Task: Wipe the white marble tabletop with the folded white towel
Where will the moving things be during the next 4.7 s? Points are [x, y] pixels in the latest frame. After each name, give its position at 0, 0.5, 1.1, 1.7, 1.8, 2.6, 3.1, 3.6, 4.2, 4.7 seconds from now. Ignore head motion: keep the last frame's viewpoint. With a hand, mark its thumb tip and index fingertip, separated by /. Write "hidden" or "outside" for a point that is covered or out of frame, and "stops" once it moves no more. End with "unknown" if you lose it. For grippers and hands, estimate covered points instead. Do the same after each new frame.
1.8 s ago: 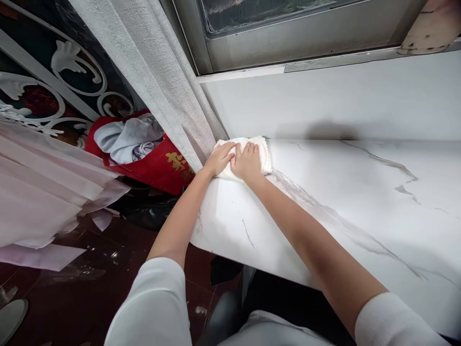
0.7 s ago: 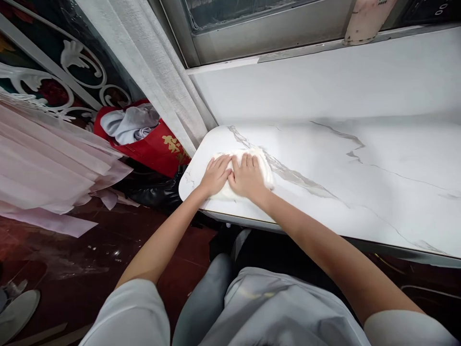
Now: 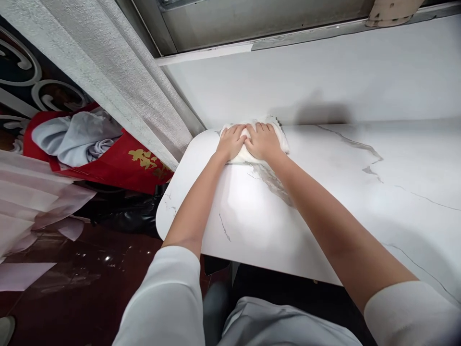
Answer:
folded white towel: [254, 141] [257, 147] [296, 226] [301, 179] [299, 162] [309, 147] [343, 224] [355, 216] [344, 145] [361, 169]
left hand: [243, 136]/[247, 127] [248, 143]/[250, 133] [283, 218]/[284, 195] [293, 169]/[295, 154] [292, 154]/[294, 141] [301, 140]/[301, 129] [332, 210]/[328, 188] [346, 203]/[341, 181] [343, 134]/[342, 124] [356, 157]/[353, 144]
right hand: [248, 138]/[248, 126] [253, 145]/[252, 131] [288, 224]/[286, 195] [298, 172]/[298, 153] [297, 157]/[297, 140] [307, 143]/[305, 129] [338, 219]/[333, 190] [351, 210]/[346, 183] [349, 138]/[344, 124] [362, 162]/[356, 144]

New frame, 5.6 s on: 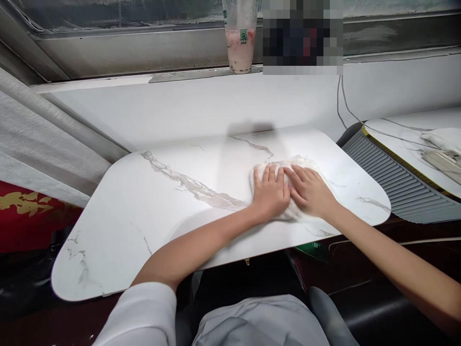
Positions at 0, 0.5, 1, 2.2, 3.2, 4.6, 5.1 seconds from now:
folded white towel: [290, 189] [278, 145] [282, 146] [313, 194] [312, 145] [312, 189] [285, 152]
left hand: [286, 183]/[281, 169] [275, 137]/[275, 131] [277, 141]/[275, 133] [313, 185]/[306, 170] [311, 139]/[308, 132] [311, 183]/[308, 168] [284, 146]/[281, 138]
right hand: [288, 186]/[283, 169] [280, 140]/[275, 132] [281, 144]/[277, 134] [314, 189]/[308, 172] [313, 142]/[310, 132] [314, 184]/[311, 168] [286, 148]/[284, 138]

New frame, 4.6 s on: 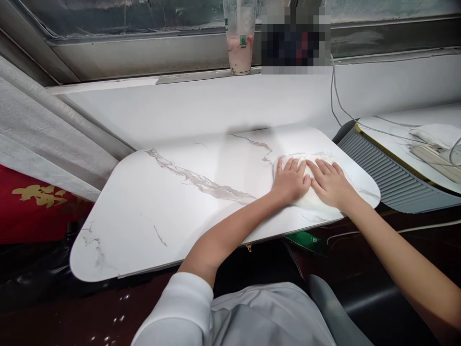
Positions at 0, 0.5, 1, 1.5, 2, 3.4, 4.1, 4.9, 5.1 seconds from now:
folded white towel: [309, 182] [284, 148] [270, 142] [269, 170] [257, 208] [221, 154] [210, 217] [184, 166] [182, 159]
left hand: [308, 175]/[305, 162] [282, 142]/[279, 135] [266, 136]/[265, 130] [267, 165]/[264, 154] [252, 205]/[250, 186] [212, 150]/[212, 142] [200, 218]/[198, 199] [172, 164]/[175, 155] [169, 156]/[173, 148]
right hand: [310, 177]/[308, 162] [284, 145]/[282, 135] [269, 137]/[266, 129] [268, 167]/[266, 152] [254, 209]/[249, 185] [217, 151]/[214, 141] [205, 219]/[200, 197] [177, 165]/[177, 152] [175, 157]/[174, 146]

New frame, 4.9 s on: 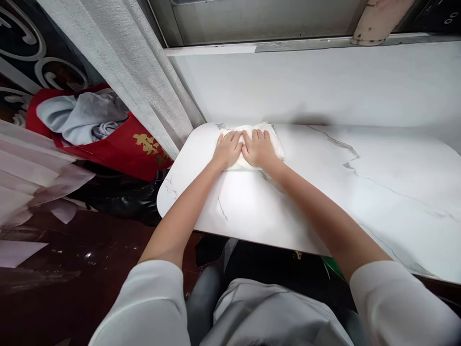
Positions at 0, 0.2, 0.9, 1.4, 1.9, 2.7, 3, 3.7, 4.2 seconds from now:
folded white towel: [249, 147] [247, 139] [234, 141] [222, 195] [202, 190] [218, 133] [219, 137] [238, 203] [250, 193]
left hand: [240, 142]/[243, 133] [238, 133]/[242, 125] [225, 137]/[229, 129] [209, 192]/[214, 176] [189, 187]/[195, 171] [209, 127]/[215, 121] [209, 131]/[214, 125] [227, 196]/[228, 179] [239, 189]/[240, 172]
right hand: [245, 144]/[246, 131] [243, 135]/[244, 124] [229, 139]/[230, 126] [212, 197]/[215, 174] [191, 192]/[196, 169] [211, 127]/[215, 120] [211, 132]/[216, 123] [230, 199]/[230, 177] [242, 193]/[243, 171]

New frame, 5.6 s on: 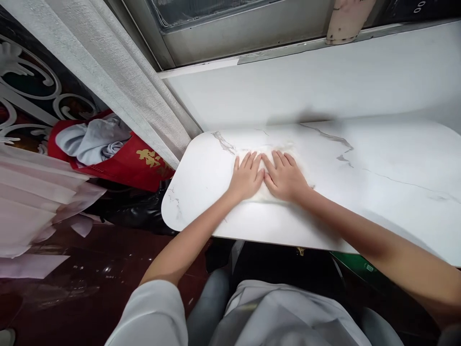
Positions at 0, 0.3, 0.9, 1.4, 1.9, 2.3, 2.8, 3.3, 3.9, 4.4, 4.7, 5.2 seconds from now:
folded white towel: [268, 176] [296, 211] [305, 179] [309, 138] [313, 144] [339, 206] [360, 221] [351, 144] [353, 136] [377, 179] [411, 224] [421, 199]
left hand: [262, 169]/[262, 156] [286, 205]/[284, 185] [297, 170]/[297, 155] [305, 129]/[303, 121] [310, 138]/[308, 127] [339, 198]/[333, 176] [362, 214]/[353, 188] [356, 136]/[351, 126] [356, 128]/[351, 118] [386, 175]/[377, 157] [422, 219]/[399, 189] [427, 186]/[414, 167]
right hand: [265, 173]/[263, 156] [288, 211]/[286, 186] [299, 174]/[299, 155] [311, 128]/[304, 121] [320, 137]/[318, 126] [345, 200]/[345, 173] [364, 215]/[364, 187] [359, 137]/[358, 124] [361, 127]/[358, 116] [386, 175]/[384, 155] [420, 216]/[411, 187] [430, 190]/[426, 168]

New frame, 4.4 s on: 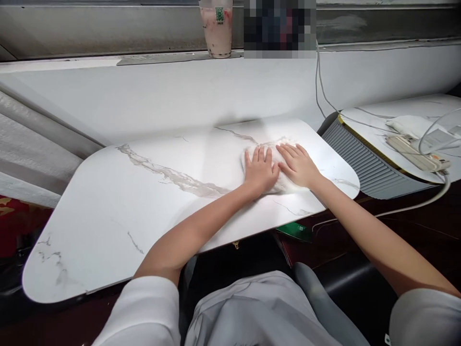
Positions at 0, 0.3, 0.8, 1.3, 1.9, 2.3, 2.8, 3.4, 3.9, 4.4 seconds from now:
folded white towel: [275, 166] [295, 194] [299, 174] [291, 135] [297, 136] [318, 168] [302, 195] [273, 153] [259, 135] [260, 160]
left hand: [277, 162]/[271, 149] [297, 189]/[286, 171] [298, 165]/[292, 152] [291, 128]/[289, 121] [296, 130]/[296, 121] [318, 160]/[314, 146] [302, 187]/[297, 169] [271, 143]/[270, 134] [258, 125]/[258, 118] [259, 151]/[258, 141]
right hand: [278, 162]/[276, 147] [297, 187]/[291, 168] [301, 167]/[298, 152] [293, 128]/[288, 120] [299, 132]/[296, 122] [322, 163]/[317, 147] [304, 192]/[301, 168] [273, 145]/[272, 133] [261, 126]/[259, 118] [262, 154]/[260, 140]

